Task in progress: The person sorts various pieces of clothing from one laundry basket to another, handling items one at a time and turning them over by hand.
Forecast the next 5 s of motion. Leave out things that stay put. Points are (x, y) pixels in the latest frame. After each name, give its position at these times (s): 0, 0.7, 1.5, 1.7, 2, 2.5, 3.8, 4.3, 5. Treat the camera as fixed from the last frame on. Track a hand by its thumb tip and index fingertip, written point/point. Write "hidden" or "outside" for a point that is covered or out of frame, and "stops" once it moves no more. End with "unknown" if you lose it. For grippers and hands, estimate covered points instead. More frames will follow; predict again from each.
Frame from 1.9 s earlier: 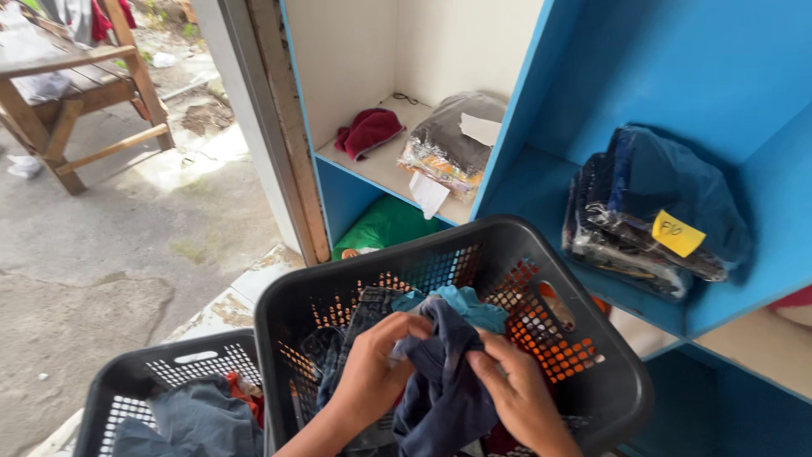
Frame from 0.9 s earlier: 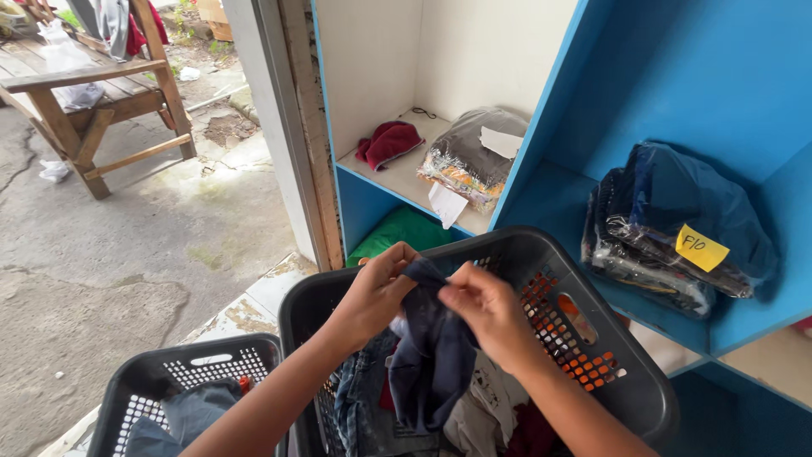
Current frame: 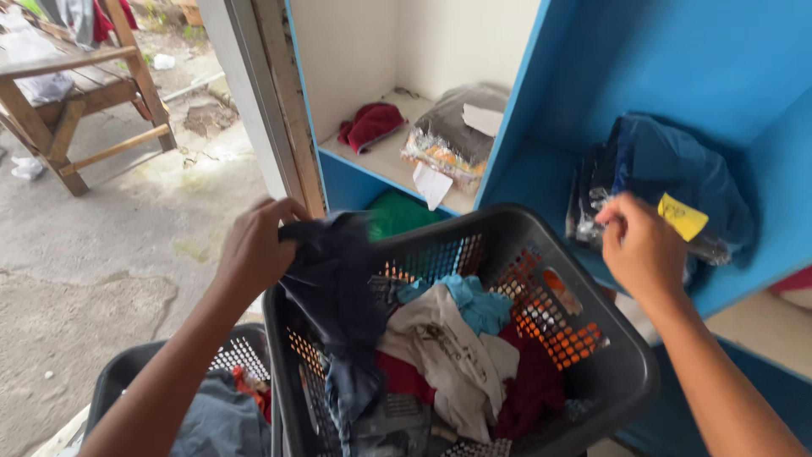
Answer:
navy garment with colorful dinosaur print: (336, 298) (458, 337) (438, 353) (436, 359) (438, 354) (422, 351) (418, 363) (440, 368) (445, 321)
left hand: (298, 235)/(308, 216) (366, 267)/(394, 236) (400, 405)/(394, 393) (419, 389)/(428, 380) (430, 346)/(427, 317) (399, 302)/(423, 291) (421, 334)/(426, 301) (433, 354)/(448, 325) (386, 332)/(392, 303)
right hand: (605, 215)/(599, 209) (491, 246)/(504, 242) (515, 375)/(513, 356) (481, 402)/(467, 346) (476, 319)/(472, 301) (475, 316)/(481, 291) (458, 338)/(464, 339) (501, 319)/(504, 316) (559, 306)/(558, 310)

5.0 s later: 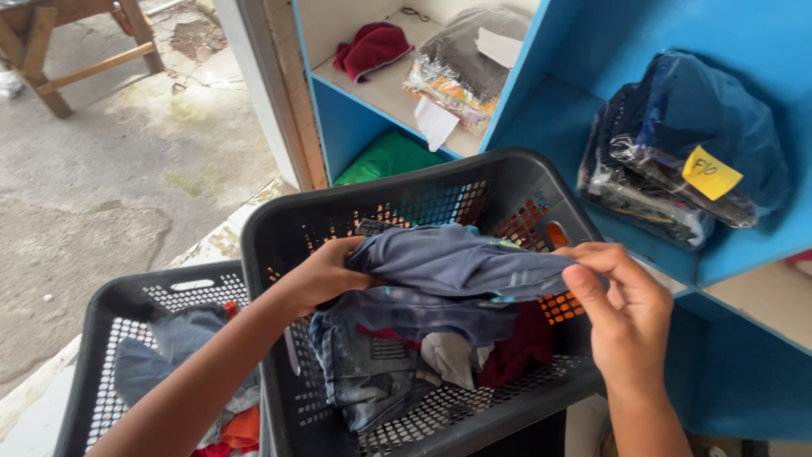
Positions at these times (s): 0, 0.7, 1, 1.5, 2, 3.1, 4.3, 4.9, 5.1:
navy garment with colorful dinosaur print: (444, 277) (462, 295) (440, 303) (511, 257) (515, 311) (436, 289) (419, 326) (414, 312) (407, 319)
left hand: (380, 285)/(388, 255) (438, 265)/(430, 256) (439, 240)/(439, 246) (395, 293)/(405, 241) (494, 312)/(473, 281) (366, 203)/(370, 198) (441, 274)/(415, 278) (420, 233)/(397, 258) (433, 228)/(410, 266)
right hand: (572, 268)/(571, 272) (517, 257)/(526, 258) (510, 265)/(534, 226) (622, 210)/(622, 198) (544, 243)/(547, 226) (488, 265)/(488, 254) (472, 281)/(506, 227) (439, 345)/(441, 330) (441, 320)/(457, 317)

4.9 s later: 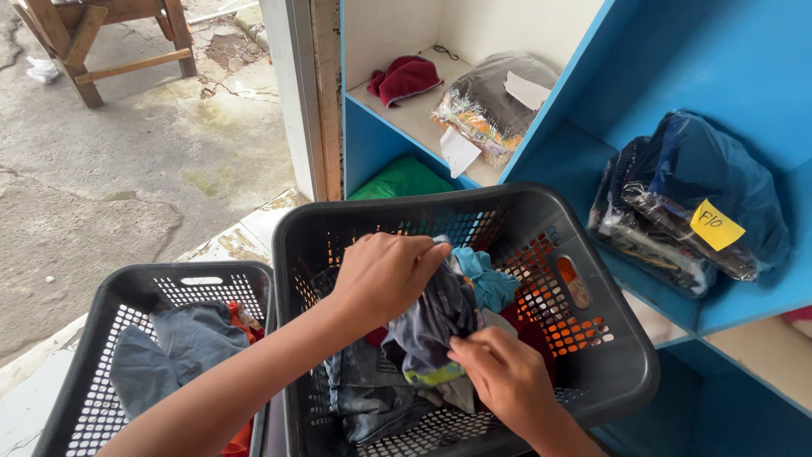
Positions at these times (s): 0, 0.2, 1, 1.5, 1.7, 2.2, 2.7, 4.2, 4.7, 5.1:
navy garment with colorful dinosaur print: (431, 324) (425, 329) (463, 312) (443, 346) (408, 323) (412, 336) (396, 329) (453, 343) (437, 311) (462, 354)
left hand: (445, 248)/(419, 270) (458, 245)/(431, 279) (408, 293)/(401, 263) (466, 270)/(450, 279) (425, 204)/(436, 229) (454, 286)/(428, 299) (321, 183)/(320, 208) (394, 302)/(396, 268) (410, 242)/(430, 246) (455, 275)/(475, 268)
right hand: (451, 358)/(455, 343) (456, 333)/(471, 332) (579, 260)/(585, 291) (467, 310)/(478, 284) (436, 341)/(451, 332) (424, 365)/(434, 332) (483, 305)/(491, 325) (492, 336)/(501, 329) (490, 323)/(495, 284) (488, 323)/(489, 313)

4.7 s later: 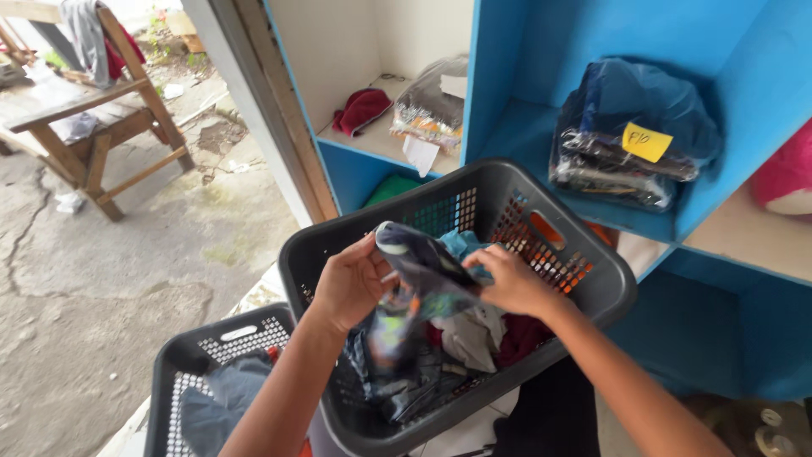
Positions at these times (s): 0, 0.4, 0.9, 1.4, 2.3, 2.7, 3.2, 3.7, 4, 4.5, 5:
navy garment with colorful dinosaur print: (416, 289) (438, 315) (474, 318) (450, 279) (450, 285) (458, 300) (475, 290) (469, 308) (481, 292) (418, 311) (415, 307)
left hand: (373, 234)/(390, 234) (413, 250)/(431, 241) (445, 309)/(451, 294) (441, 268)/(449, 247) (440, 276)/(450, 266) (454, 322)/(443, 275) (424, 298)/(430, 289) (438, 302)/(431, 276) (445, 312)/(450, 300) (406, 278)/(427, 272) (420, 288)/(420, 282)
right hand: (471, 292)/(467, 258) (455, 285)/(457, 278) (511, 280)/(506, 289) (486, 261)/(499, 242) (479, 284)/(488, 263) (502, 286)/(500, 289) (541, 244)/(559, 233) (503, 286)/(498, 293) (525, 269)/(522, 271) (427, 311)/(438, 304) (457, 296)/(463, 294)

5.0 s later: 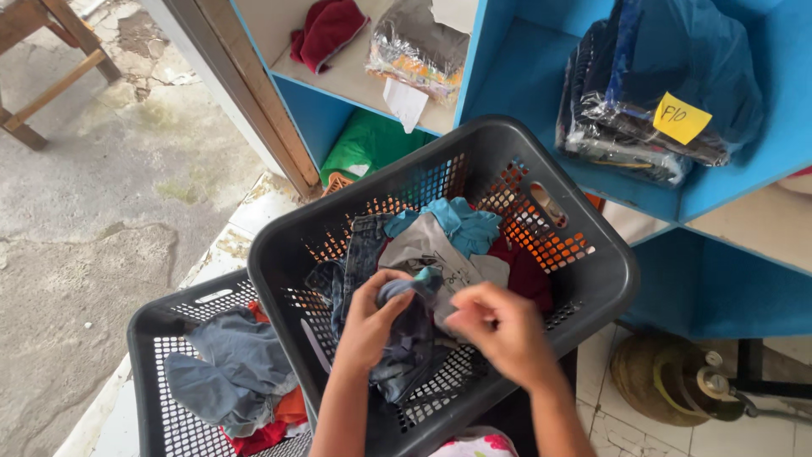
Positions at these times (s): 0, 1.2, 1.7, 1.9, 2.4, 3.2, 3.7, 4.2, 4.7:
navy garment with colorful dinosaur print: (410, 324) (433, 303) (438, 359) (428, 335) (433, 332) (442, 285) (463, 324) (467, 319) (422, 320)
left hand: (412, 297)/(412, 287) (428, 332)/(427, 273) (385, 327)/(401, 320) (407, 307)/(418, 310) (401, 306)/(387, 302) (402, 284)/(415, 263) (355, 276)/(350, 272) (415, 304)/(424, 310) (396, 288)/(411, 289)
right hand: (457, 319)/(462, 308) (444, 325)/(463, 305) (491, 298)/(481, 314) (458, 327)/(478, 317) (534, 303)/(525, 301) (492, 282)/(513, 237) (511, 306)/(502, 288) (525, 282)/(529, 265) (435, 326)/(454, 308)

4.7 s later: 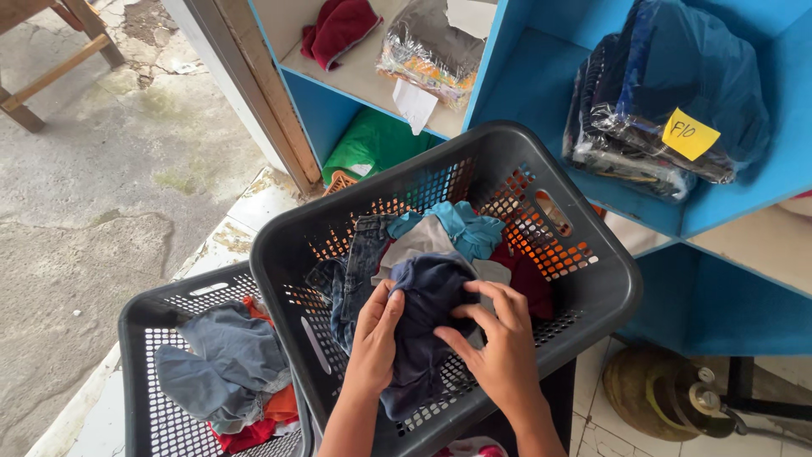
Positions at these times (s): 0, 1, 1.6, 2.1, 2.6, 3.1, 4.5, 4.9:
navy garment with colorful dinosaur print: (425, 324) (471, 321) (389, 329) (389, 340) (447, 317) (494, 322) (429, 323) (415, 322)
left hand: (400, 292)/(414, 293) (455, 346)/(427, 283) (424, 303)/(421, 303) (367, 341)/(347, 310) (371, 344)/(347, 274) (405, 318)/(410, 299) (401, 304)/(408, 293) (372, 293)/(369, 278)
right hand: (438, 330)/(458, 313) (521, 302)/(519, 308) (461, 321)/(487, 274) (441, 302)/(445, 276) (501, 303)/(496, 286) (585, 292)/(609, 278) (442, 335)/(450, 317) (484, 327)/(487, 335)

